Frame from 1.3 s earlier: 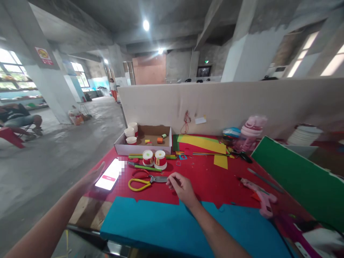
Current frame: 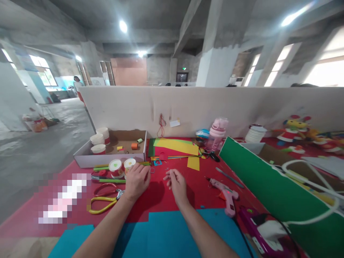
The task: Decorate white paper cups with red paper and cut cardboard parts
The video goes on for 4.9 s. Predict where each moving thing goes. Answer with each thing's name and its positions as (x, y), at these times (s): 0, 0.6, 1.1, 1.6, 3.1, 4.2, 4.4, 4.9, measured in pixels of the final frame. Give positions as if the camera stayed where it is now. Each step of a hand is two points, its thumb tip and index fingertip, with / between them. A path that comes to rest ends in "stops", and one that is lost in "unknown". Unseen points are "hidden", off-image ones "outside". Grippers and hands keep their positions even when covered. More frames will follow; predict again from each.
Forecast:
red and white paper cup with a dot on its base: (130, 166) (141, 168) (152, 170) (154, 171) (137, 171) stops
red and white paper cup: hidden hidden hidden hidden (158, 178) (159, 190) (172, 170) (171, 172)
brown cardboard disc: hidden hidden hidden hidden hidden (163, 204) (168, 180) (164, 178)
left hand: (148, 171)/(150, 169) (138, 166)/(136, 160) (145, 163)/(145, 154) (150, 167)/(152, 161) (152, 169)/(156, 164) (155, 171)/(158, 174) (150, 168)/(153, 163) (165, 178)/(164, 165)
right hand: (171, 170)/(167, 175) (173, 168)/(169, 173) (163, 177)/(163, 162) (162, 178)/(166, 162) (167, 170)/(159, 174) (165, 191)/(155, 184) (173, 172)/(168, 170) (169, 171)/(169, 167)

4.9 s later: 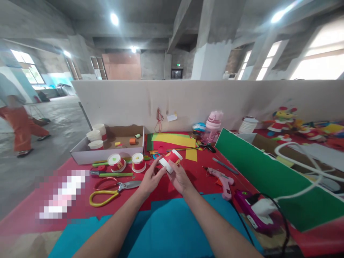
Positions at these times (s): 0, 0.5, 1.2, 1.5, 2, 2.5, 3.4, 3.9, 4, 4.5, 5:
red and white paper cup: (171, 161) (172, 162) (172, 162) (169, 163) (169, 162) (172, 162) (174, 160) (176, 159) (193, 153) (179, 162) (163, 170)
brown cardboard disc: (164, 167) (166, 168) (162, 165) (161, 164) (158, 162) (162, 163) (156, 159) (154, 158) (136, 152) (159, 172) hidden
left hand: (165, 167)/(164, 155) (166, 170)/(165, 156) (165, 168)/(165, 158) (165, 169)/(167, 162) (159, 169)/(157, 155) (159, 169)/(161, 155) (154, 165)/(156, 154) (150, 156)/(151, 153) (141, 153)/(141, 149) (160, 165)/(158, 151) (162, 176)/(163, 160)
right hand: (169, 160)/(168, 157) (172, 158)/(169, 157) (168, 162)/(171, 156) (165, 164)/(171, 156) (171, 158)/(173, 155) (173, 158)/(175, 155) (177, 157)/(179, 155) (186, 152)/(184, 152) (196, 149)/(193, 150) (184, 156)/(176, 158) (171, 161)/(168, 158)

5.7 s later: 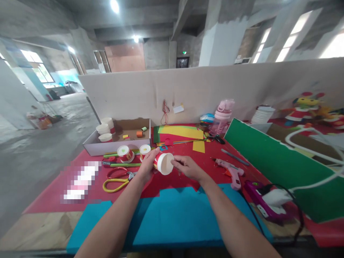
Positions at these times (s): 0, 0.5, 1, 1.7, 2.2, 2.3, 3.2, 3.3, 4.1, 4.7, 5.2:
red and white paper cup: (163, 163) (165, 162) (167, 158) (187, 143) (173, 152) (170, 155) (165, 158) (166, 158) (166, 159) (168, 158) (165, 154)
left hand: (160, 149)/(162, 155) (161, 148)/(164, 158) (159, 149)/(164, 154) (163, 153)/(166, 158) (171, 159)/(168, 146) (173, 161)/(167, 145) (170, 165)/(168, 147) (168, 165)/(168, 147) (168, 165)/(167, 149) (170, 160)/(169, 152) (166, 159)/(171, 154)
right hand: (172, 162)/(174, 168) (174, 156)/(182, 166) (189, 145)/(189, 154) (191, 146)/(191, 147) (178, 153)/(180, 155) (176, 154)/(178, 157) (173, 157)/(171, 157) (173, 157)/(171, 156) (173, 156)/(172, 157) (178, 153)/(174, 154) (173, 155)/(173, 159)

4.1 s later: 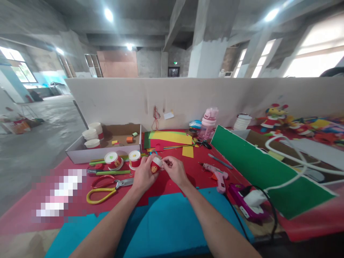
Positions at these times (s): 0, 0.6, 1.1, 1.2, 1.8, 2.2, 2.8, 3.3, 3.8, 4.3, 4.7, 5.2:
left hand: (157, 171)/(156, 155) (160, 166)/(159, 158) (155, 165)/(161, 160) (155, 166)/(161, 160) (156, 169)/(163, 165) (154, 167)/(160, 166) (156, 165)/(160, 165) (158, 166)/(161, 165) stops
right hand: (163, 162)/(162, 163) (167, 158)/(163, 160) (163, 160)/(163, 165) (162, 162)/(162, 166) (162, 165)/(160, 169) (164, 165)/(163, 168) (170, 159)/(168, 160) (163, 161)/(163, 161) (160, 163)/(158, 162) (162, 162)/(159, 164) (168, 156)/(168, 160) (163, 163)/(160, 162)

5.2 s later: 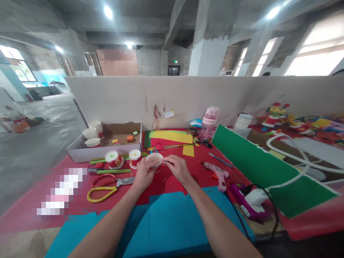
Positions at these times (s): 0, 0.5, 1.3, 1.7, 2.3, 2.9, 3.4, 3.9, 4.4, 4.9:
red and white paper cup: (155, 162) (158, 164) (157, 172) (159, 174) (160, 164) (159, 164) (161, 165) (165, 163) stops
left hand: (156, 166)/(163, 162) (160, 167)/(165, 165) (158, 162)/(158, 163) (160, 164)/(160, 165) (158, 161)/(158, 154) (154, 161)/(157, 162) (156, 161)/(159, 162) (159, 154)/(163, 155) (159, 157)/(163, 157) (159, 156)/(161, 154)
right hand: (164, 162)/(160, 161) (169, 158)/(165, 160) (163, 163)/(163, 165) (162, 162)/(166, 167) (163, 160)/(164, 162) (162, 163)/(160, 160) (162, 162)/(161, 158) (165, 159)/(165, 161) stops

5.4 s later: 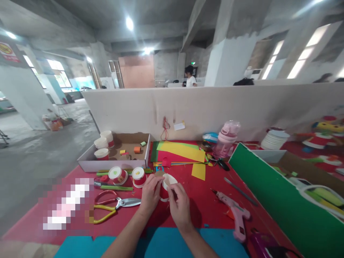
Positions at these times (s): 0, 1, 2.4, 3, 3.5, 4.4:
red and white paper cup: (167, 186) (164, 178) (165, 183) (161, 181) (166, 179) (163, 184)
left hand: (160, 181)/(165, 179) (164, 184)/(160, 169) (165, 181)/(162, 177) (161, 178)/(159, 176) (164, 184)/(161, 172) (165, 187)/(164, 177)
right hand: (170, 188)/(167, 191) (173, 182)/(171, 184) (175, 182)/(180, 192) (182, 178)/(180, 181) (175, 182)/(173, 182) (173, 186)/(174, 192)

